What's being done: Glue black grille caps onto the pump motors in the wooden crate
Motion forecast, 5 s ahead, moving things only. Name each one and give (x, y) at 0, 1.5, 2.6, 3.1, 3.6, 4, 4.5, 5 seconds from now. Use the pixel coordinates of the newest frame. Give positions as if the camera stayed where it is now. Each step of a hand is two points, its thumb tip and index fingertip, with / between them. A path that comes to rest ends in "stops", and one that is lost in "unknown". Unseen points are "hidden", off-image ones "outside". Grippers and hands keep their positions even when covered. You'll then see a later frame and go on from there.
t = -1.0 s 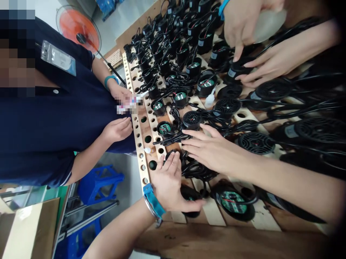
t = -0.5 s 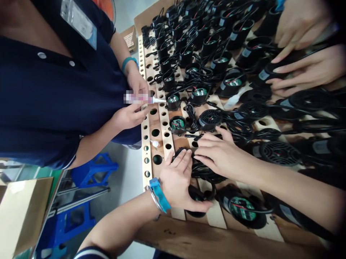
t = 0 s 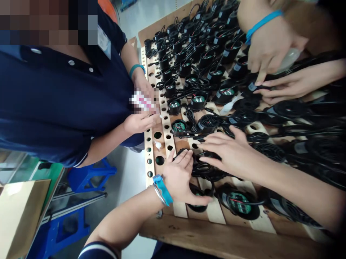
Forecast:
left hand: (215, 203)/(198, 157) (185, 159)/(181, 149) (166, 146)/(158, 140) (163, 152)/(155, 145) (150, 193)/(143, 183) unknown
right hand: (202, 151)/(200, 152) (200, 172)/(194, 160) (233, 214)/(220, 198) unknown

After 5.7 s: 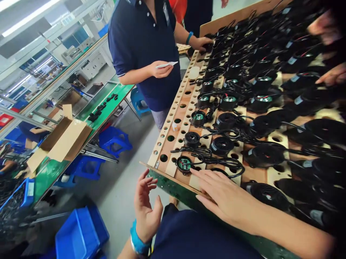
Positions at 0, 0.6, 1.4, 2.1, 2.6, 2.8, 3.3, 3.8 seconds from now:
left hand: (157, 192)/(152, 179) (162, 184)/(160, 176) (162, 205)/(159, 195) (165, 229)/(161, 220) (180, 252)/(177, 245) (181, 252)/(176, 249) (182, 253)/(176, 250) (183, 255)/(177, 252)
right hand: (197, 193)/(198, 190) (203, 164)/(200, 164) (193, 155)/(195, 158) stops

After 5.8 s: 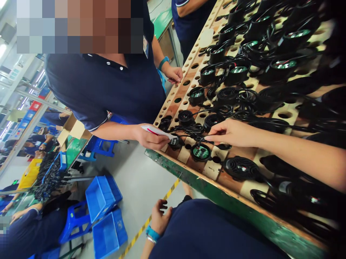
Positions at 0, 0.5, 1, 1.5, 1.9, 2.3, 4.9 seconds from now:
left hand: (170, 208)/(167, 203) (170, 209)/(168, 204) (170, 208)/(170, 205) (181, 214)/(181, 210) (185, 160)/(191, 162) (183, 152)/(188, 159) (178, 149)/(185, 154)
right hand: (204, 139)/(211, 143) (202, 136)/(210, 141) (201, 136)/(210, 140) (200, 136)/(210, 139) stops

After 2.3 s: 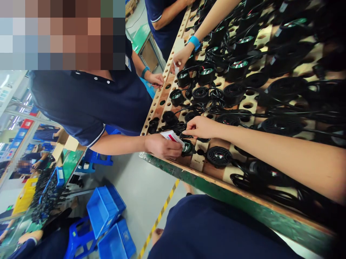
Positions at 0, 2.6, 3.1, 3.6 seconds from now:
right hand: (183, 133)/(190, 136) (180, 133)/(191, 134) (170, 125)/(172, 125) (149, 124)/(153, 120)

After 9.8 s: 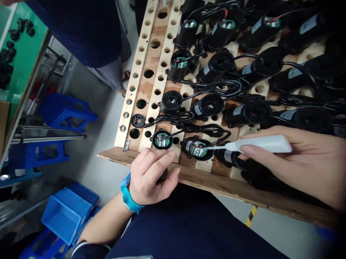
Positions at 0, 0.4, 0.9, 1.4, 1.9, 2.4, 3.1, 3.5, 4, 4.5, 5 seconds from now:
small white glue bottle: (259, 145) (258, 154) (253, 157) (309, 161) (256, 156) (260, 158) (200, 101) (139, 79) (142, 80) (140, 76) (140, 76)
black round grille cap: (162, 175) (162, 171) (163, 171) (162, 171) (163, 170) (163, 170) (120, 176) (72, 163) (62, 154) (147, 170) (213, 204)
left hand: (177, 169)/(180, 155) (169, 163)/(179, 151) (169, 162)/(179, 151) (168, 162)/(179, 150) (168, 162)/(181, 152) (168, 162)/(180, 151) (130, 170)/(132, 156) (75, 158)/(82, 147) (56, 150)/(72, 138) (160, 184)/(159, 139) (224, 237)/(220, 188)
right hand: (238, 146)/(240, 140) (244, 156)/(247, 150) (241, 159)/(243, 151) (288, 163)/(280, 156) (243, 158)/(244, 150) (253, 162)/(251, 156) (194, 87)/(184, 89) (131, 75)/(131, 74) (134, 85)/(138, 74) (157, 178)/(144, 159) (243, 191)/(218, 181)

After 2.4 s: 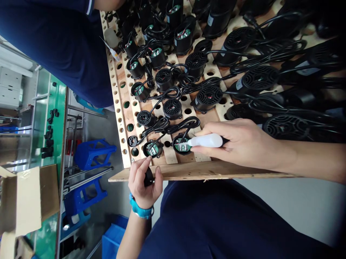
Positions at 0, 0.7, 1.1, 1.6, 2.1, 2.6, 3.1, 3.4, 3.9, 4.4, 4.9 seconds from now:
small white glue bottle: (207, 141) (147, 121) (121, 116) (126, 114) (123, 113) stops
black round grille cap: (149, 176) (117, 190) (94, 192) (87, 187) (131, 179) (180, 189) (168, 158) (179, 151) (187, 146) stops
left hand: (156, 169)/(153, 158) (122, 183)/(121, 173) (94, 188)/(97, 178) (83, 186)/(90, 175) (137, 185)/(132, 155) (190, 212)/(183, 175) (178, 167)/(169, 146) (185, 160)/(177, 142) (192, 157)/(187, 140) (193, 157)/(187, 136) (194, 159)/(186, 137)
right hand: (195, 147)/(203, 141) (133, 120)/(137, 118) (115, 117)/(115, 116) (122, 120)/(121, 112) (141, 183)/(124, 173) (198, 172)/(179, 170) (199, 146)/(201, 149) (200, 145)/(205, 147) (199, 144)/(203, 147) (200, 143)/(203, 148) (209, 148)/(194, 149)

